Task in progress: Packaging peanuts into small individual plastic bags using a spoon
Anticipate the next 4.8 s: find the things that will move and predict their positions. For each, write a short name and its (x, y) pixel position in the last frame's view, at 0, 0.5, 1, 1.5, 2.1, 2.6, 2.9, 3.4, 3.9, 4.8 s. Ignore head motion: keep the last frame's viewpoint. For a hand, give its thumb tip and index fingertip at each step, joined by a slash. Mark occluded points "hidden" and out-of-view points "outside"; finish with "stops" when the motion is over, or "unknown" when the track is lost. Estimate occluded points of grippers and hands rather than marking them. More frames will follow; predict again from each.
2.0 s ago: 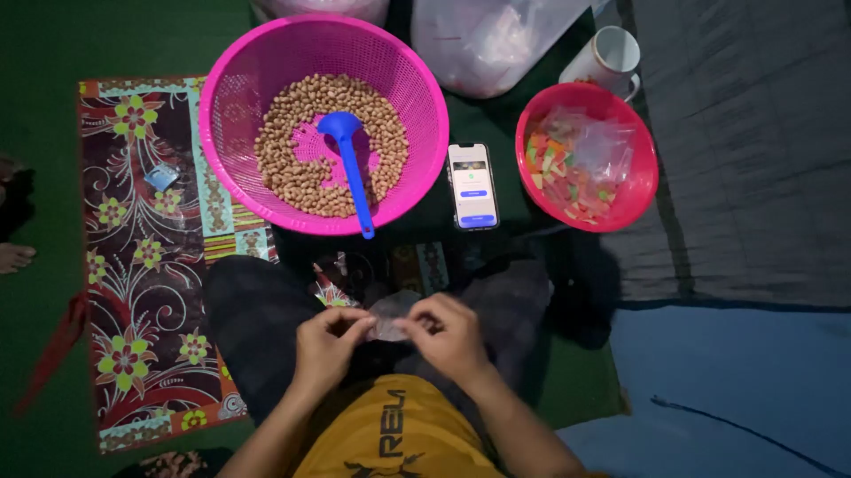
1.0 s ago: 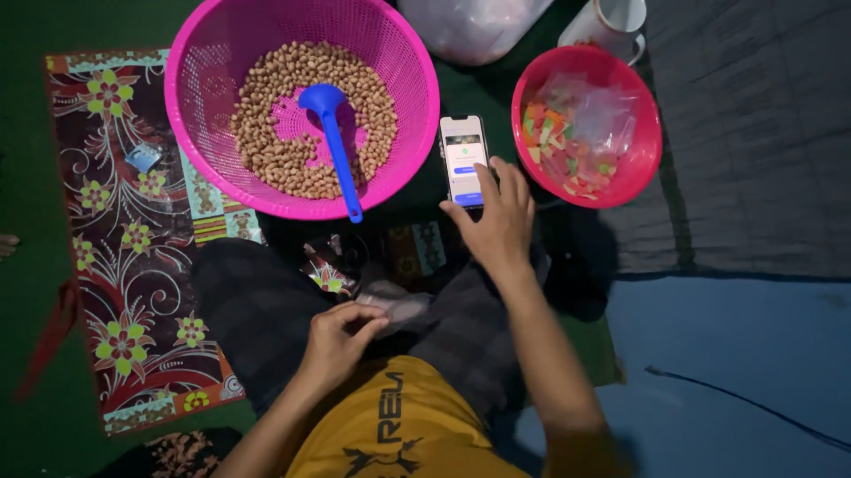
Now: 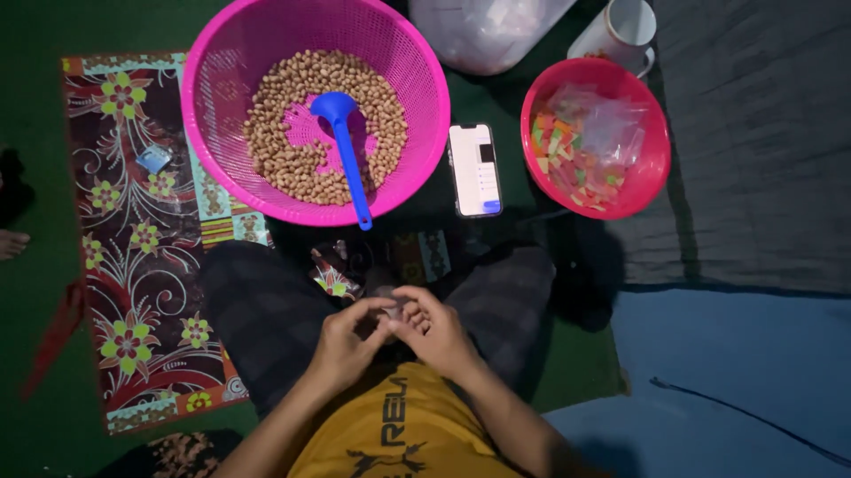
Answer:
blue plastic spoon: (346, 149) (346, 149) (346, 149) (346, 149) (346, 149) (346, 149) (346, 149) (346, 149) (318, 146) (316, 133)
small clear zip bag: (392, 311) (398, 317) (437, 310) (398, 309) (373, 317) (364, 309) (371, 329) (287, 304) (167, 251) (287, 143)
left hand: (396, 327)/(397, 305) (393, 322)/(394, 319) (423, 302)/(428, 296) (392, 312)/(388, 307) (377, 320)/(370, 323) (350, 323)/(355, 320) (345, 348)/(358, 332) (268, 322)/(275, 305) (150, 261)/(142, 250) (271, 147)/(275, 144)
right hand: (388, 324)/(395, 296) (402, 318)/(407, 317) (434, 320)/(453, 314) (410, 304)/(407, 303) (378, 312)/(378, 310) (383, 305)/(384, 315) (393, 319)/(390, 326) (370, 189)/(333, 169) (318, 157)/(306, 150) (343, 184)/(322, 176)

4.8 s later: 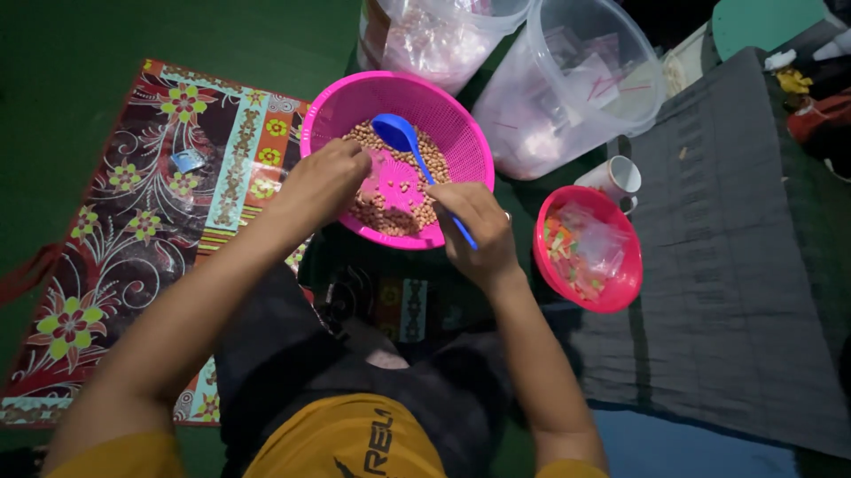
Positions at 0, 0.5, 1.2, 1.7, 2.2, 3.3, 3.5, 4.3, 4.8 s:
blue plastic spoon: (422, 167) (413, 207) stops
small clear zip bag: (371, 173) (385, 185) (409, 284) (397, 297) (396, 302) (522, 214) (683, 110) hidden hidden
left hand: (358, 172)/(362, 171) (364, 197)/(373, 186) (405, 293)/(407, 288) (393, 292)/(393, 291) (390, 290)/(393, 290) (356, 301)/(357, 284) (334, 334)/(335, 318) (336, 347)/(340, 328) (320, 378)/(325, 357)
right hand: (434, 205)/(424, 194) (429, 233)/(416, 214) (411, 288)/(418, 290) (403, 289)/(403, 294) (402, 292)/(402, 295) (552, 212)/(558, 215) (684, 135)/(688, 129) (593, 253)/(596, 251) (581, 248)/(582, 251)

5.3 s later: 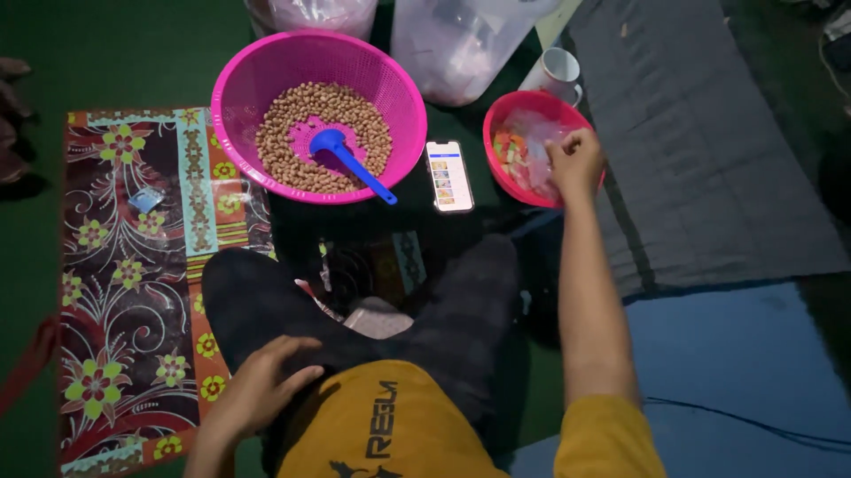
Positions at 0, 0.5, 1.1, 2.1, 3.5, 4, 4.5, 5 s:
blue plastic spoon: (350, 162) (350, 162) (350, 162) (350, 162) (345, 157) (340, 157) (377, 136) (338, 133)
small clear zip bag: (543, 154) (532, 226) (401, 302) (385, 274) (363, 261) (292, 202) (284, 136) (295, 131)
left hand: (319, 370)/(322, 348) (385, 347)/(390, 327) (405, 316)/(404, 313) (377, 285)/(376, 279) (349, 271)/(347, 269) (272, 217)/(264, 208) (272, 150)/(277, 145) (286, 143)/(290, 142)
right hand: (550, 144)/(566, 151) (553, 222)/(560, 221) (430, 300)/(429, 295) (391, 275)/(395, 279) (372, 174)/(366, 163) (366, 148)/(358, 141) (428, 126)/(418, 122) (382, 160)/(375, 147)

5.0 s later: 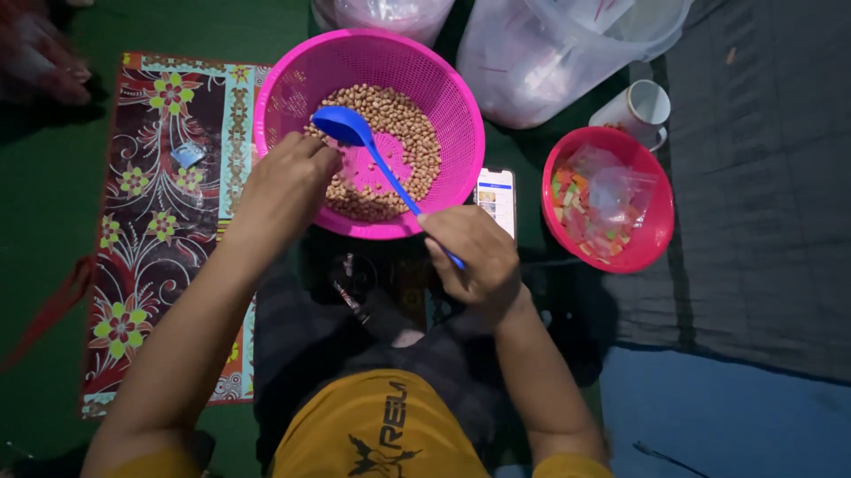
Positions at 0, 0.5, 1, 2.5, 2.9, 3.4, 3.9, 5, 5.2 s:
blue plastic spoon: (382, 170) (403, 184) (388, 185) stops
small clear zip bag: (335, 157) (346, 162) (379, 261) hidden hidden hidden hidden hidden hidden
small clear zip bag: hidden hidden hidden hidden hidden hidden (609, 194) (419, 318) (416, 314)
left hand: (323, 168)/(327, 168) (333, 167)/(336, 159) (369, 266)/(374, 250) (332, 306)/(335, 300) (321, 316)/(325, 306) (351, 321)/(355, 309) (358, 327)/(362, 314) (417, 318)/(415, 315) (421, 326)/(418, 321)
right hand: (425, 243)/(419, 226) (401, 230)/(402, 208) (396, 263)/(400, 264) outside (574, 159)/(572, 150) (594, 202)/(612, 193) (588, 208)/(608, 218) (415, 327)/(428, 317) (417, 323)/(420, 318)

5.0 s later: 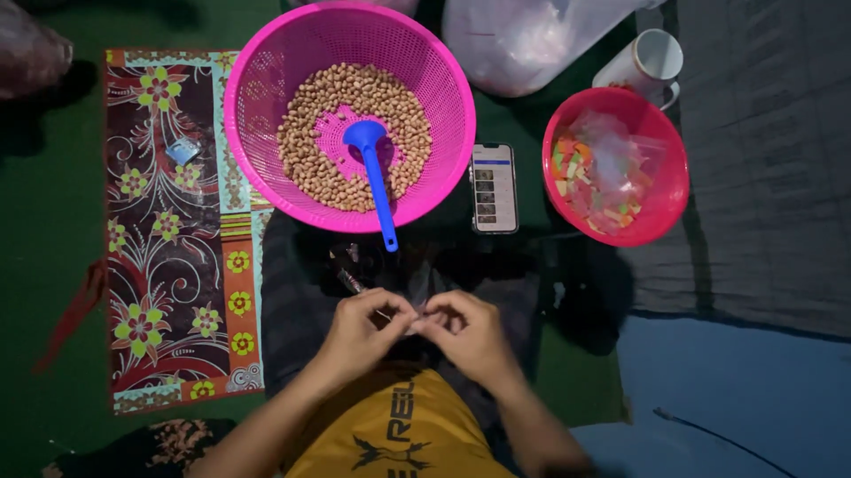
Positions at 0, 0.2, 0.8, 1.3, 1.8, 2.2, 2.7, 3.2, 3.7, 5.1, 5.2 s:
blue plastic spoon: (374, 174) (374, 174) (374, 174) (374, 174) (374, 174) (374, 174) (374, 174) (376, 179) (393, 182) stops
small clear zip bag: (418, 313) (415, 310) (414, 330) (412, 320) (408, 319) (408, 315) (396, 310) (371, 304) (275, 236) (327, 176) (319, 192)
left hand: (415, 314)/(413, 312) (420, 322)/(416, 317) (406, 344)/(421, 331) (399, 338)/(401, 329) (389, 342)/(390, 334) (399, 333)/(398, 328) (392, 321)/(393, 314) (356, 321)/(353, 314) (257, 260)/(256, 247) (308, 174)/(307, 168) (316, 197)/(320, 186)
right hand: (415, 323)/(428, 311) (417, 318)/(420, 312) (429, 319)/(427, 325) (471, 231)/(508, 203) (468, 196)/(517, 182) (470, 198)/(516, 181) (400, 306)/(403, 302) (393, 244)/(375, 206) (422, 179)/(410, 174) (415, 225)/(392, 204) (426, 224)/(401, 204)

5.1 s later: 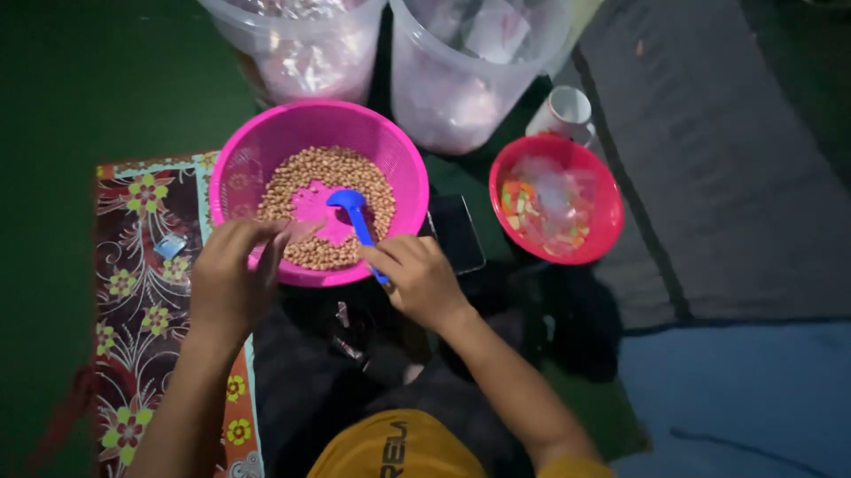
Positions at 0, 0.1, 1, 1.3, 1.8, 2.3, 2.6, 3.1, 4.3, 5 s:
small clear zip bag: (300, 235) (294, 248) (382, 341) (386, 345) (566, 196) hidden hidden hidden hidden hidden
small clear zip bag: hidden hidden hidden hidden hidden hidden hidden hidden (419, 333) (405, 345)
left hand: (284, 236)/(282, 231) (292, 253)/(294, 243) (374, 341)/(373, 338) (377, 349)/(380, 347) (369, 376)/(369, 362) (357, 396)/(357, 381) (363, 390)/(364, 378) (373, 392)/(374, 380) (417, 374)/(401, 318) (382, 355)/(379, 355)
right hand: (383, 266)/(360, 250) (392, 264)/(368, 250) (382, 339)/(386, 336) (387, 343)/(395, 351) (582, 207)/(589, 205) (425, 115)/(420, 97) (557, 182)/(556, 172) (547, 192)/(552, 197) (454, 340)/(454, 339) (439, 322)/(447, 324)

